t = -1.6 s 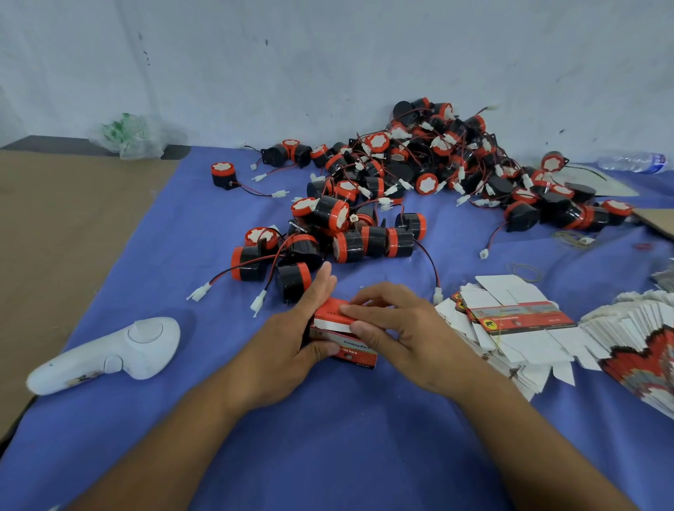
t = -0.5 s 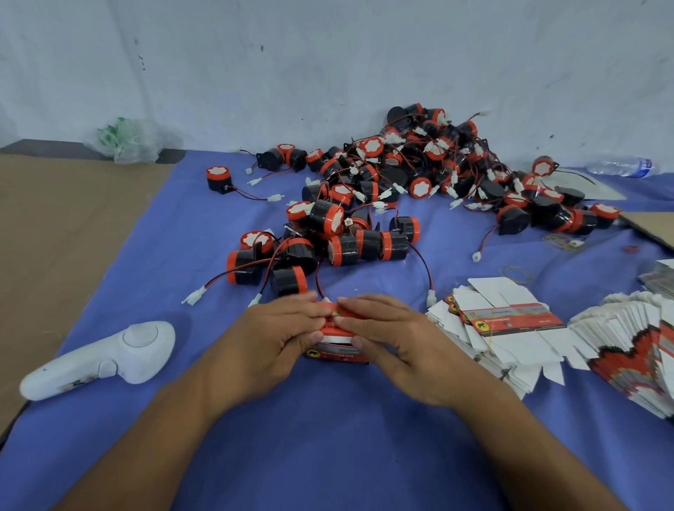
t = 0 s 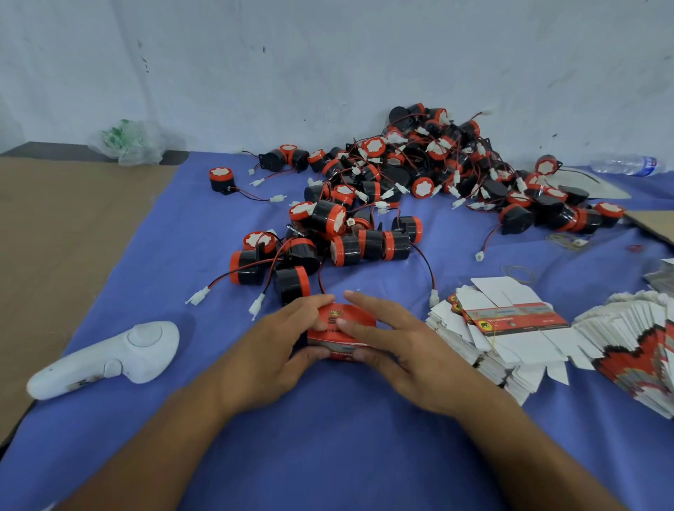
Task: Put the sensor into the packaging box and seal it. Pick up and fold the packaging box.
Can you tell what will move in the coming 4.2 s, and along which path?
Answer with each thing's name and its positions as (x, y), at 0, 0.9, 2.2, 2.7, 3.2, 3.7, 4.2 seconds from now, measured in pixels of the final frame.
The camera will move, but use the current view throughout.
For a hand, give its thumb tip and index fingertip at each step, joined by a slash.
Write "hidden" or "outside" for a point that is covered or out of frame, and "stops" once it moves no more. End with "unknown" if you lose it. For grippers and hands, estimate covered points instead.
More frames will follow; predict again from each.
red and white packaging box: (340, 331) (339, 323) (515, 257) hidden hidden hidden hidden
red and white packaging box: (516, 319) (516, 319) (516, 319) (516, 319) (508, 314) (527, 330) (551, 230)
left hand: (328, 345)/(335, 304) (332, 341)/(346, 314) (299, 313)/(289, 276) (291, 314)/(279, 273) (292, 311)/(280, 269) (295, 311)/(284, 270) (315, 300)/(305, 270)
right hand: (356, 346)/(339, 320) (358, 336)/(357, 335) (495, 287)/(520, 251) unknown

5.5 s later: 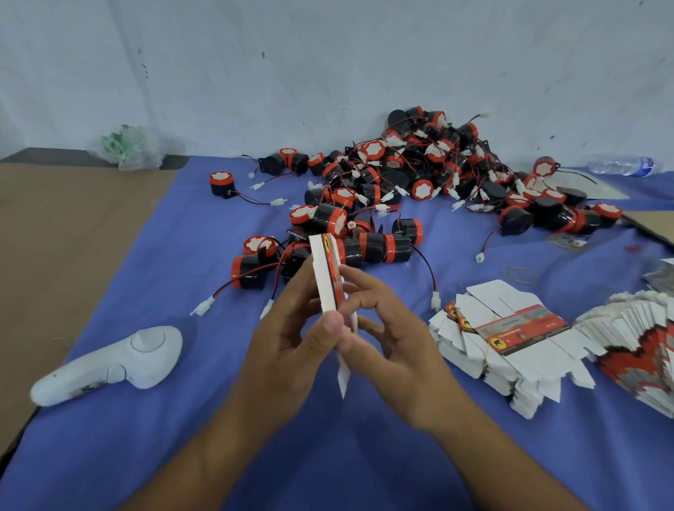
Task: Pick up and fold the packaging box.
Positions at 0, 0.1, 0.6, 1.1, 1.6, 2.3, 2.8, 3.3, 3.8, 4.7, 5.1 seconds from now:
red and white packaging box: (332, 295) (333, 295) (310, 303) (329, 314) (387, 321) (350, 335) (337, 329) (353, 314) (348, 329) (338, 328) (337, 331)
left hand: (339, 307)/(334, 248) (345, 310)/(327, 246) (293, 319)/(276, 235) (310, 294)/(315, 270) (367, 314)/(373, 270) (324, 312)/(348, 287) (332, 301)/(332, 291) (368, 352)/(338, 276) (361, 353)/(340, 282) (364, 354)/(331, 278) (363, 353)/(327, 282)
right hand: (337, 329)/(332, 317) (356, 310)/(331, 307) (366, 302)/(356, 322) (350, 320)/(358, 258) (399, 290)/(378, 287) (360, 317)/(337, 294) (362, 292)/(324, 294) (359, 297)/(355, 302) (359, 294)/(353, 309) (348, 310)/(330, 276) (341, 315)/(336, 268)

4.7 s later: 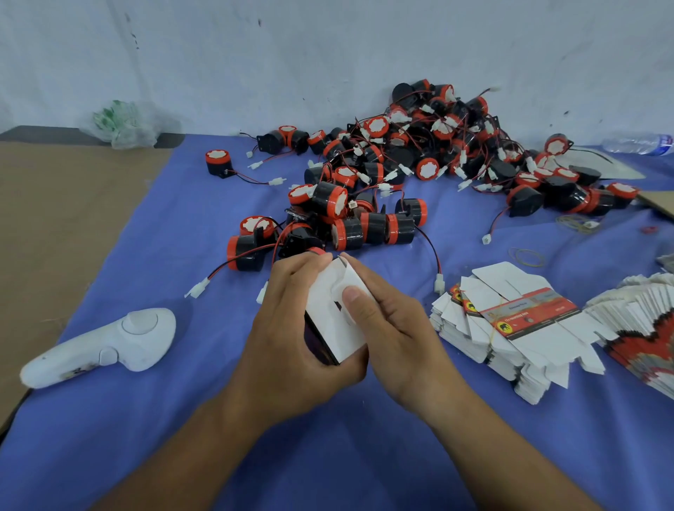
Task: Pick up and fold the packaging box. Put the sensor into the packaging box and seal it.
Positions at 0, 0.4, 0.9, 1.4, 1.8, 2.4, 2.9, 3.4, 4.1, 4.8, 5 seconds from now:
red and white packaging box: (337, 311) (336, 313) (341, 315) (348, 291) (344, 308) (344, 315) (345, 320) (357, 320) (363, 325) stops
black and orange wired sensor: (311, 254) (311, 254) (311, 254) (311, 254) (311, 254) (311, 254) (311, 254) (326, 266) (408, 254) (394, 305) (391, 304)
left hand: (363, 338)/(330, 258) (363, 337)/(325, 262) (376, 343)/(333, 264) (359, 357)/(345, 255) (333, 306)/(315, 284) (359, 342)/(324, 301) (307, 278)/(318, 294) (315, 279)/(318, 252) (332, 280)/(328, 240) (307, 295)/(309, 292) (301, 312)/(306, 305)
right hand: (347, 292)/(328, 256) (340, 297)/(334, 247) (340, 299)/(328, 254) (344, 320)/(339, 246) (342, 311)/(342, 281) (364, 311)/(353, 327) (373, 308)/(362, 306) (395, 300)/(403, 319) (337, 322)/(373, 228) (377, 328)/(365, 276) (377, 324)/(361, 290)

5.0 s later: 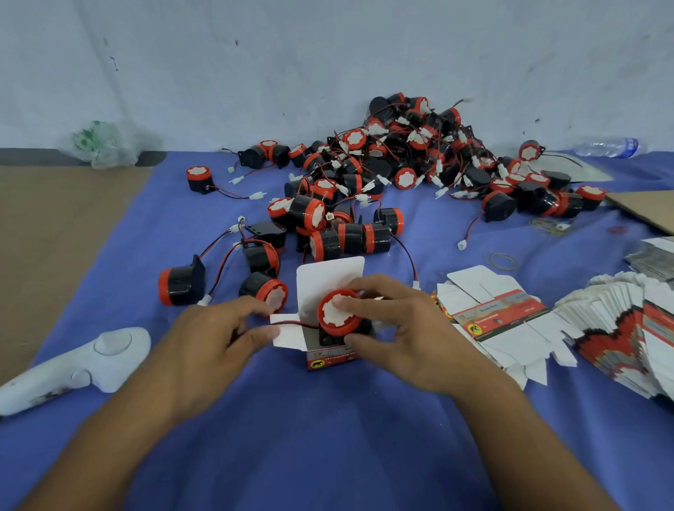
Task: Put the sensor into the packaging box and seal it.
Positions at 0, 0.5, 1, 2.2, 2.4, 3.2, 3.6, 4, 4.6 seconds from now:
red and white packaging box: (330, 337) (327, 335) (329, 335) (326, 345) (325, 347) (322, 344) (315, 344) (316, 341) (328, 340)
black and orange wired sensor: (341, 315) (333, 326) (325, 336) (323, 343) (322, 341) (316, 341) (315, 345) (323, 341) (333, 336)
left hand: (274, 325)/(279, 318) (305, 314)/(314, 306) (317, 325)/(321, 319) (326, 372)/(304, 352) (328, 366)/(305, 350) (305, 345)/(295, 292) (280, 328)/(289, 316) (285, 329)/(290, 312) (299, 332)/(287, 307)
right hand: (350, 333)/(333, 301) (329, 340)/(333, 332) (339, 344)/(323, 342) (337, 359)/(325, 363) (349, 344)/(341, 349) (316, 334)/(308, 333) (304, 334)/(296, 329) (295, 340)/(293, 348) (335, 325)/(381, 259)

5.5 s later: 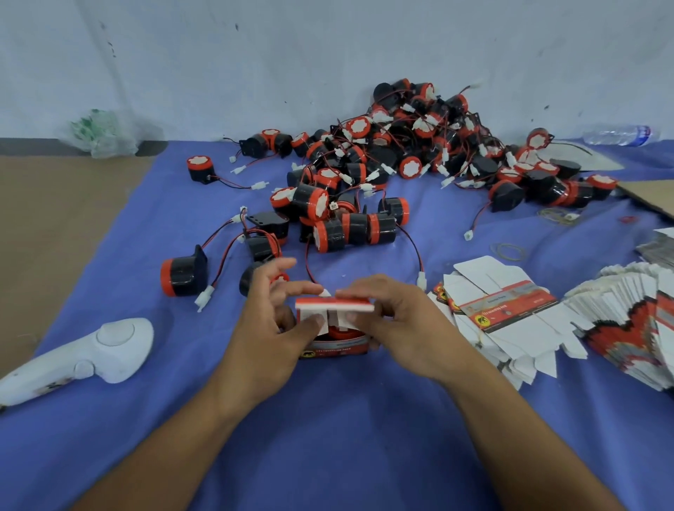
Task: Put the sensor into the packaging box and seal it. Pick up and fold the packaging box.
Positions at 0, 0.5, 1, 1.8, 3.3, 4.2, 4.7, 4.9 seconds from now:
red and white packaging box: (334, 327) (334, 327) (332, 325) (327, 310) hidden hidden hidden hidden
red and white packaging box: (508, 307) (508, 307) (508, 307) (508, 307) (508, 307) (524, 306) (534, 328) (475, 313)
left hand: (318, 318)/(310, 276) (323, 333)/(329, 302) (314, 326)/(324, 298) (309, 319)/(315, 306) unknown
right hand: (345, 313)/(333, 296) (340, 327)/(335, 296) (342, 328)/(320, 299) (338, 331)/(318, 305) unknown

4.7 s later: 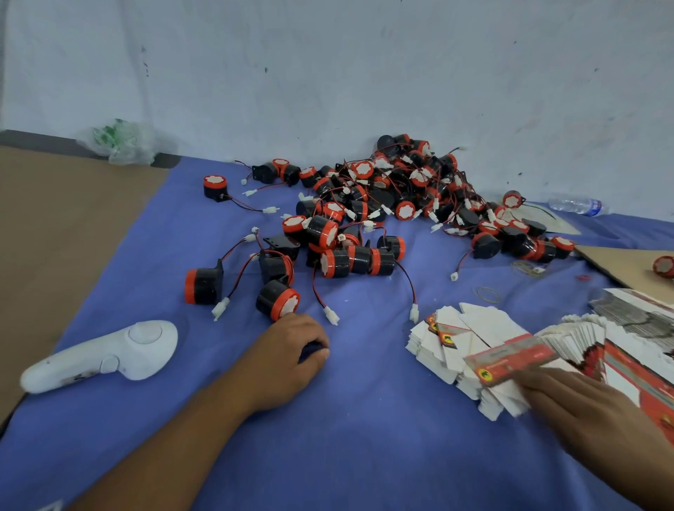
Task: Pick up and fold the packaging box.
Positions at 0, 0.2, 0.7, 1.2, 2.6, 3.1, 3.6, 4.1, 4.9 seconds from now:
red and white packaging box: (511, 359) (464, 343) (341, 299) (338, 288) (334, 315) (361, 321) (342, 332) (334, 336) (339, 336)
left hand: (327, 348)/(327, 350) (327, 348)/(327, 349) (359, 340)/(324, 266) (330, 321)/(331, 277) (325, 325)/(325, 268) (355, 333)/(343, 275) (333, 306)/(334, 293) (335, 318)/(325, 301) (342, 317)/(334, 287)

